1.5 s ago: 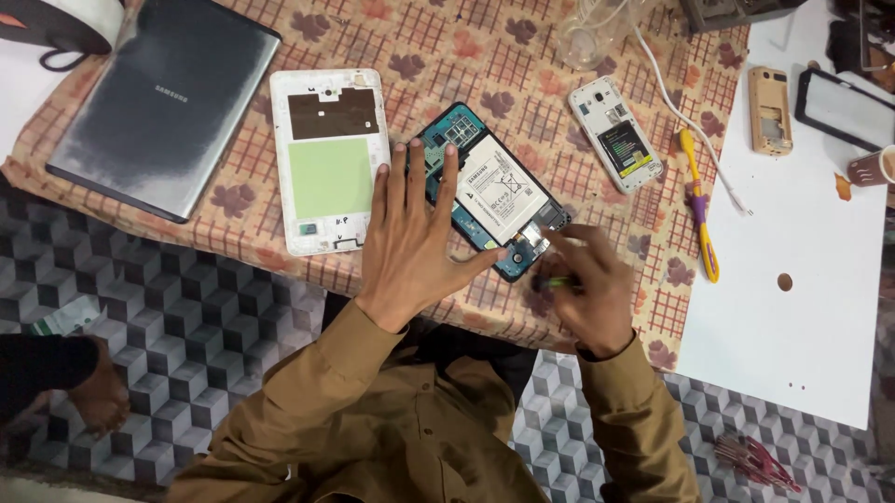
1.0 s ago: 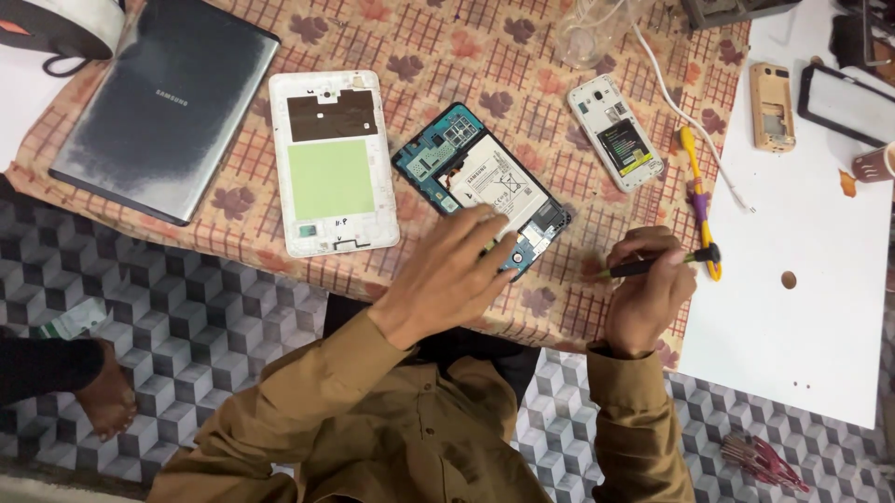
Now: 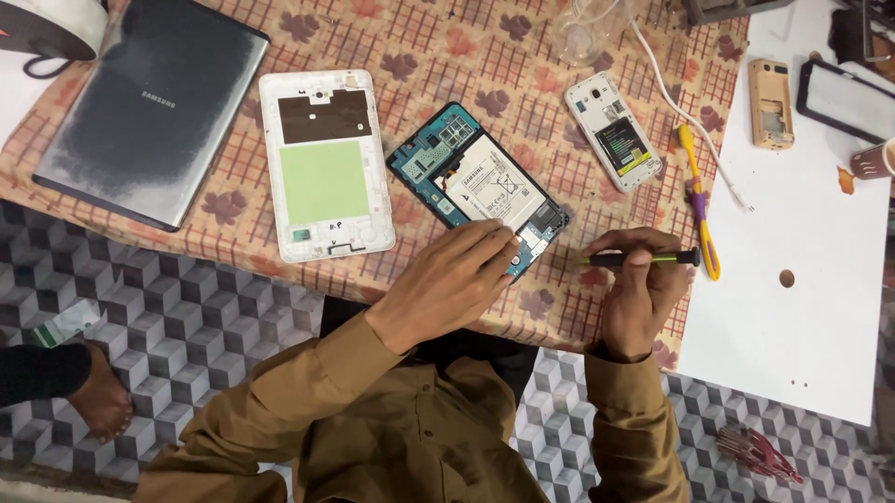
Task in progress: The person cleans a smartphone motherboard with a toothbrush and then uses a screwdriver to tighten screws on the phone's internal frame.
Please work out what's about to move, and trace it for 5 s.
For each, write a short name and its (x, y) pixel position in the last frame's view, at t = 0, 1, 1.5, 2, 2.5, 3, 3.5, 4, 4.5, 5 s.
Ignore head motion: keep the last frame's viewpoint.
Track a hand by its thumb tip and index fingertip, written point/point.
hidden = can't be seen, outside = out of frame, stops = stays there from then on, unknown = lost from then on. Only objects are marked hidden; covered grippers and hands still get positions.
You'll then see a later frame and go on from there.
black and green screwdriver: (632, 258) (534, 258) (533, 261) (529, 262) (560, 247) (645, 240) (637, 248) (641, 240) (532, 273) (509, 282)
left hand: (505, 280)/(509, 245) (492, 286)/(495, 282) (510, 311)/(493, 292) (499, 301)/(493, 296) (477, 237)/(448, 167) (490, 246)/(445, 147) (497, 242)/(440, 137) (498, 260)/(458, 133) (497, 262)/(465, 135) (498, 262)/(467, 138)
right hand: (646, 243)/(628, 234) (551, 263)/(527, 241) (558, 267)/(527, 241) (553, 269)/(522, 242) (570, 255)/(553, 236) (642, 230)/(622, 225) (630, 243)/(613, 251) (599, 247)/(641, 224) (546, 276)/(539, 262) (531, 286)/(528, 276)

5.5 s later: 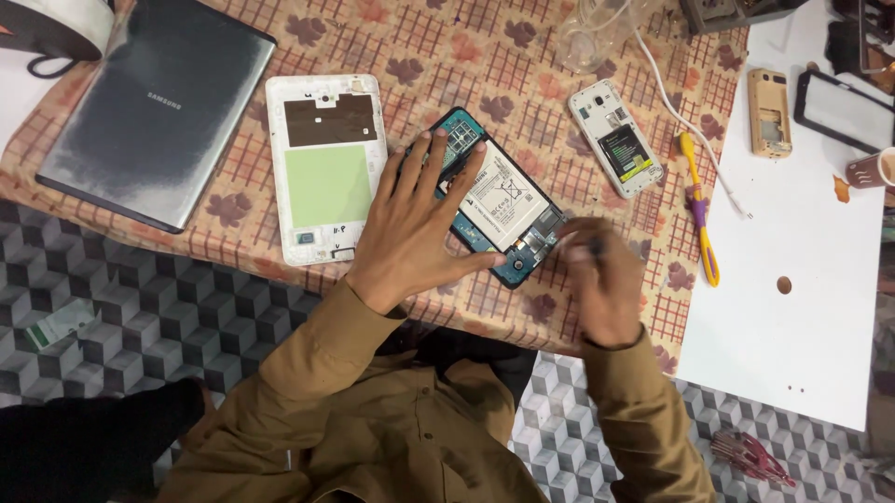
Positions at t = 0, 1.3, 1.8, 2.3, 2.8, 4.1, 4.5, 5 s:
black and green screwdriver: (587, 245) (673, 198) (674, 201) (666, 234) (618, 248) (617, 251) (607, 268) (625, 261)
left hand: (502, 268)/(476, 148) (496, 227)/(480, 146) (495, 227)/(477, 147) (501, 240)/(484, 151) (497, 237)/(482, 151) (497, 239)/(482, 152) (499, 244)/(481, 153) (495, 232)/(481, 153)
right hand: (578, 252)/(569, 244) (665, 196)/(725, 175) (668, 199)/(730, 184) (668, 231)/(741, 222) (616, 242)/(676, 229) (613, 250)/(680, 241) (594, 270)/(655, 267) (619, 257)/(682, 260)

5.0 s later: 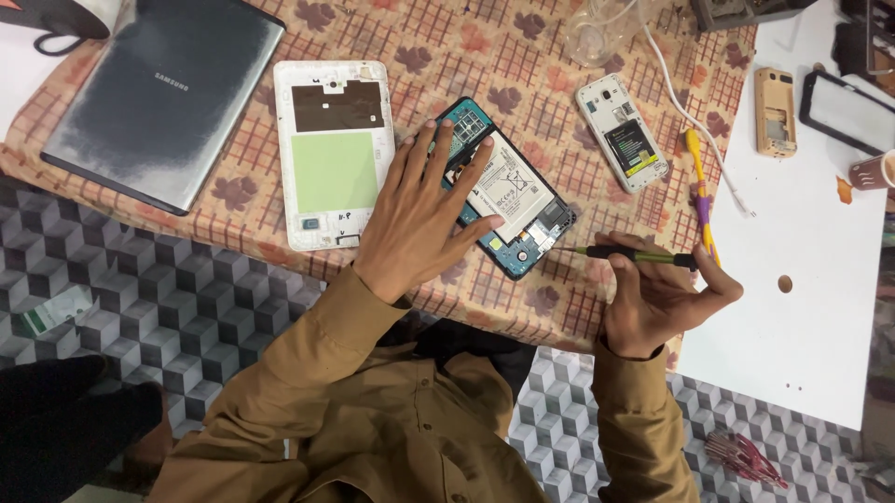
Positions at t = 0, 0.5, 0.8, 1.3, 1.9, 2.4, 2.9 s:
left hand: (498, 223)/(486, 142) (498, 222)/(486, 142) (499, 225)/(486, 142) (541, 269)/(536, 224) (544, 254)/(541, 241) (538, 250)/(540, 240) (536, 247)/(540, 237)
right hand: (623, 249)/(686, 253) (623, 248)/(690, 246) (622, 246)/(687, 252) (640, 239)/(707, 242) (635, 237)/(702, 238) (628, 241)/(698, 248) (624, 242)/(694, 251)

